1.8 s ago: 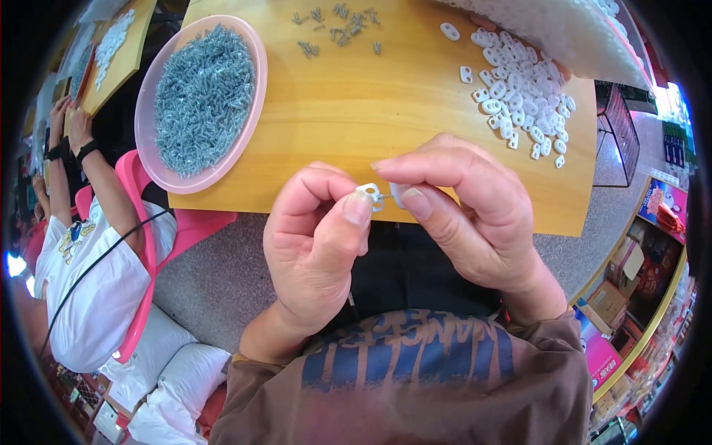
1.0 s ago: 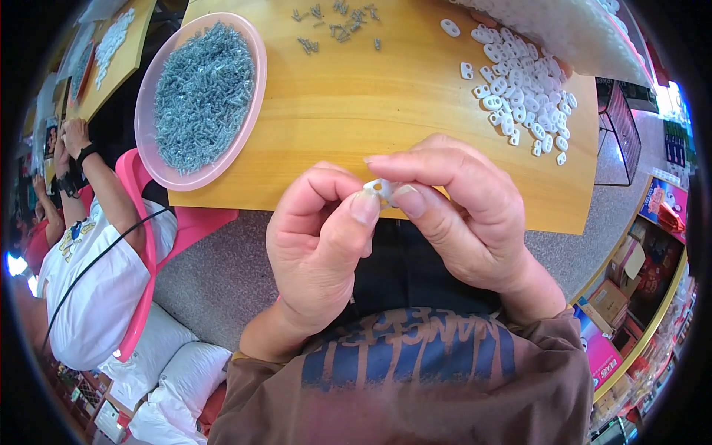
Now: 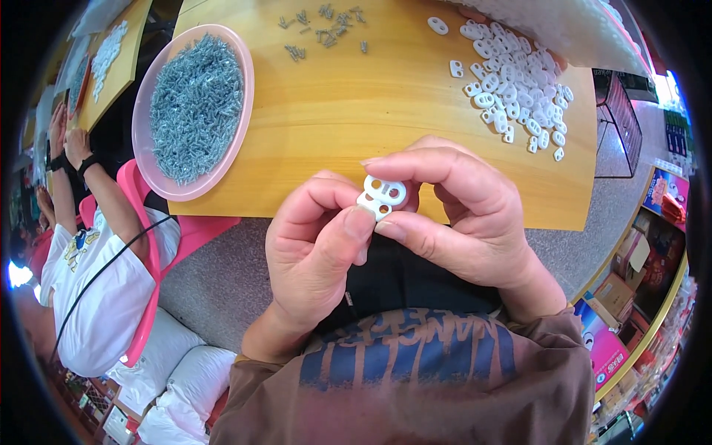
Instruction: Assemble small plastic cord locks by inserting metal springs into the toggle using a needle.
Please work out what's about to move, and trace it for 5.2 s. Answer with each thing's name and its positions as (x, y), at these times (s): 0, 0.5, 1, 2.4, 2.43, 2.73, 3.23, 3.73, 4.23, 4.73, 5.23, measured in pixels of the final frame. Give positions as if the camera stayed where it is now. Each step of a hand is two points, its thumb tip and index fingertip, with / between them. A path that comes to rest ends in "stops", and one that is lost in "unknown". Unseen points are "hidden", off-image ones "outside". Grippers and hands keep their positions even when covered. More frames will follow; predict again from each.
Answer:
white two-hole cord lock plunger: (374, 207) (368, 213) (368, 209) (375, 207) (375, 207) (379, 208) (378, 216) (383, 222) (384, 222) (387, 225) (395, 241)
white oval cord lock housing: (386, 190) (385, 195) (383, 194) (385, 188) (385, 188) (388, 190) (386, 200) (388, 205) (386, 203) (390, 212) (397, 229)
left hand: (358, 212)/(362, 207) (357, 216)/(353, 221) (352, 215)/(350, 221) (363, 216)/(368, 216) (363, 216)/(368, 215) (365, 220)/(372, 214) (370, 231)/(365, 216) (371, 234)/(364, 224) (374, 230)/(358, 192) (377, 241)/(364, 198) (389, 248)/(378, 214)
right hand: (387, 231)/(375, 168) (394, 222)/(377, 179) (395, 220)/(379, 174) (389, 226)/(379, 166) (389, 225)/(378, 165) (390, 224)/(378, 169) (393, 233)/(378, 180) (389, 246)/(373, 184) (392, 243)/(373, 183) (396, 241)/(379, 192) (406, 252)/(383, 211)

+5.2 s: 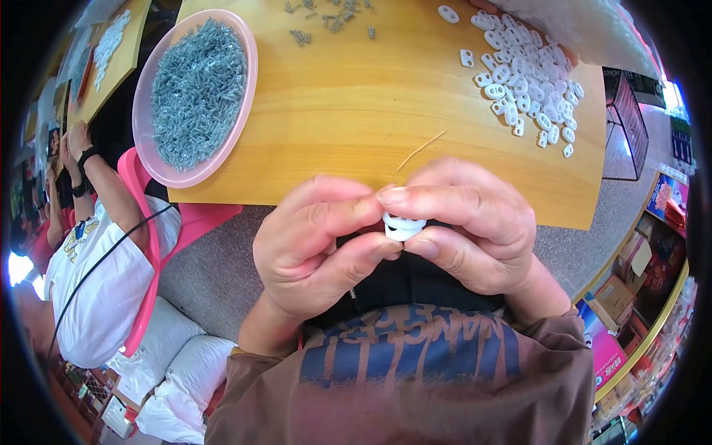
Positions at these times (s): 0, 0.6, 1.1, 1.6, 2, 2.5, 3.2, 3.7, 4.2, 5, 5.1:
white two-hole cord lock plunger: (402, 233) (401, 238) (398, 237) (406, 241) (403, 233) (397, 229) (396, 211) (383, 197) stops
white oval cord lock housing: (404, 220) (405, 224) (400, 221) (409, 229) (405, 222) (397, 214) (398, 196) (381, 184) (382, 186) (388, 183) (388, 183)
left hand: (395, 240)/(384, 204) (393, 246)/(381, 209) (388, 250)/(377, 207) (393, 250)/(385, 223) (389, 240)/(387, 214) (383, 240)/(373, 196) (386, 233)/(379, 190) (367, 210)/(361, 164) (366, 211)/(365, 169) (362, 199)/(369, 171) (358, 198)/(368, 171)
right hand: (414, 245)/(391, 200) (403, 253)/(387, 203) (400, 251)/(385, 204) (415, 253)/(395, 207) (417, 247)/(393, 203) (408, 248)/(383, 185) (418, 207)/(392, 163) (393, 213)/(380, 154) (393, 216)/(383, 162) (395, 215)/(391, 165) (394, 215)/(390, 165)

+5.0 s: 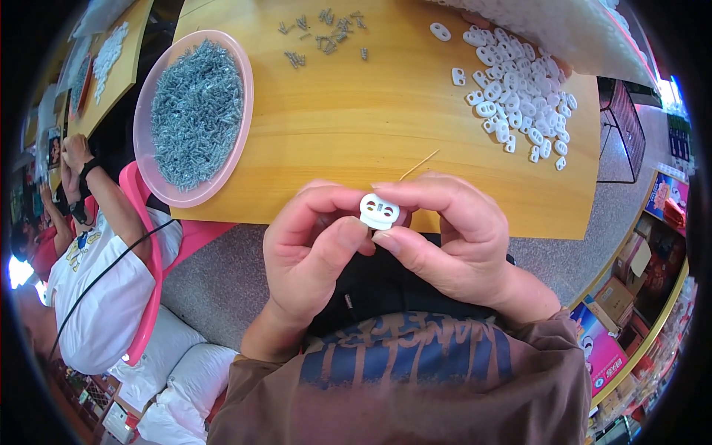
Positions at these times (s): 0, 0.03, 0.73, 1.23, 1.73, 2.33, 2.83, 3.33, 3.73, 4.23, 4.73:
white two-hole cord lock plunger: (376, 222) (376, 223) (380, 230) (416, 209) (320, 48) hidden hidden hidden hidden hidden hidden
white oval cord lock housing: (379, 208) (379, 208) (386, 223) (421, 205) (326, 43) hidden hidden hidden hidden hidden hidden
small metal spring: (364, 55) (364, 55) (364, 55) (364, 55) (364, 55) (364, 55) (364, 55) hidden hidden hidden (476, 158)
left hand: (355, 224)/(361, 196) (351, 223)/(361, 196) (353, 212)/(370, 214) (401, 194)/(408, 201) (286, 32)/(300, 50) (336, 100)/(332, 80) (406, 182)/(408, 161) (382, 90)/(366, 59) (378, 78)/(369, 60) (373, 74)/(372, 59) (451, 150)/(435, 127)
right hand: (386, 238)/(381, 191) (386, 238)/(380, 192) (394, 251)/(374, 197) (428, 226)/(423, 173) (442, 202)/(434, 169) (472, 206)/(459, 183) (557, 183)/(528, 182) (525, 180)/(508, 181) (522, 184)/(504, 187) (503, 177)/(490, 177) (463, 176)/(463, 135)

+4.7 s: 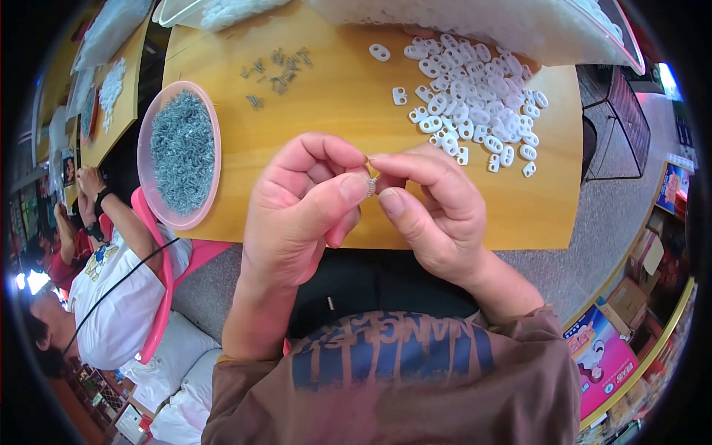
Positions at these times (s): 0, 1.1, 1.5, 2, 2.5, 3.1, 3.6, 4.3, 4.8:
small metal spring: (370, 186) (365, 190) (371, 195) (373, 210) (368, 220) (375, 213) (400, 180) (389, 191) (388, 193)
white two-hole cord lock plunger: (399, 96) (399, 96) (399, 96) (399, 96) (399, 96) (388, 100) (370, 192) stops
left hand: (356, 179)/(350, 157) (353, 196)/(344, 188) (314, 144)/(309, 147) (298, 82)/(291, 82) (398, 107)/(390, 92) (388, 108)/(375, 96) (358, 195)/(350, 159) (358, 193)/(344, 151) (359, 197)/(342, 156)
right hand: (384, 198)/(377, 161) (374, 201)/(374, 185) (381, 202)/(383, 188) (379, 215)/(385, 207) (374, 220)/(381, 215) (383, 216)/(389, 208) (416, 180)/(413, 175) (410, 193)/(402, 186) (404, 201)/(402, 188)

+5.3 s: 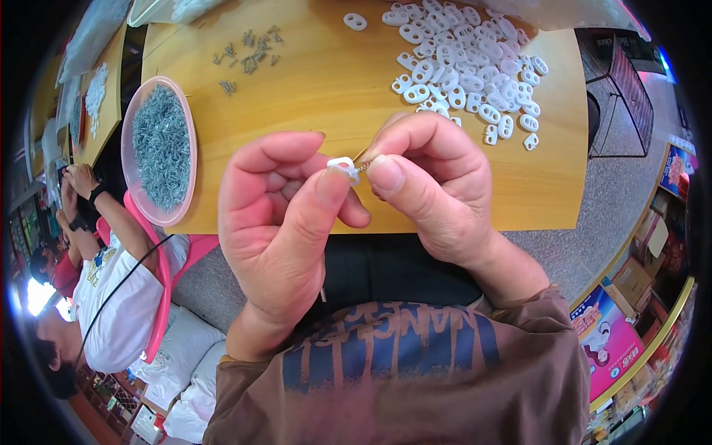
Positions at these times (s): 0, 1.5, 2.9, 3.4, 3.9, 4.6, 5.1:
small metal spring: (362, 168) (360, 172) (308, 187) (315, 189) (317, 192) (317, 207) (313, 209)
white two-hole cord lock plunger: (343, 169) (343, 177) (296, 195) (304, 195) (305, 199) (302, 214) (292, 226)
white oval cord lock housing: hidden hidden hidden hidden hidden (440, 84) (350, 195)
left hand: (327, 174)/(309, 133) (343, 192)/(329, 161) (290, 204)/(289, 183) (298, 204)/(297, 182) (300, 206)/(297, 186) (300, 224)/(296, 192) (297, 233)/(285, 176)
right hand: (384, 176)/(381, 161) (379, 176)/(371, 162) (466, 101)/(465, 91) (462, 97)/(458, 82) (458, 85)/(451, 68) (470, 71)/(437, 62) (381, 167)/(340, 156)

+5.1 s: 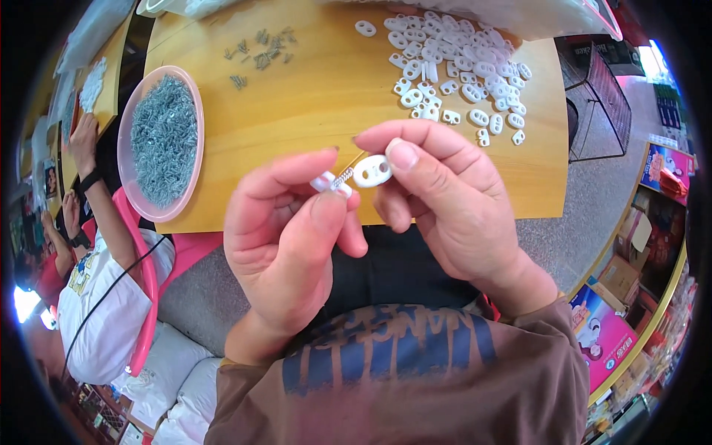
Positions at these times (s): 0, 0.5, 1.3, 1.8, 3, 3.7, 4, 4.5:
small metal spring: (343, 177) (310, 193) (346, 206) (351, 200) hidden hidden hidden hidden
white two-hole cord lock plunger: (330, 185) (301, 200) (337, 212) (342, 207) (361, 212) (360, 216) (361, 219) (363, 230)
white oval cord lock housing: (373, 170) (349, 194) (361, 191) (365, 188) (367, 190) (364, 198) (364, 201) (363, 211)
left hand: (326, 201)/(316, 146) (302, 214)/(286, 166) (335, 222)/(325, 192) (344, 217)/(322, 182) (353, 230)/(337, 193) (356, 239)/(335, 175) (351, 242)/(336, 187) (354, 246)/(337, 195)
right hand: (403, 142)/(362, 136) (378, 185)/(336, 168) (382, 194)/(352, 168) (382, 193)/(357, 168) (389, 189)/(357, 168) (384, 224)/(359, 183) (385, 218)/(357, 183) (374, 255)/(352, 195)

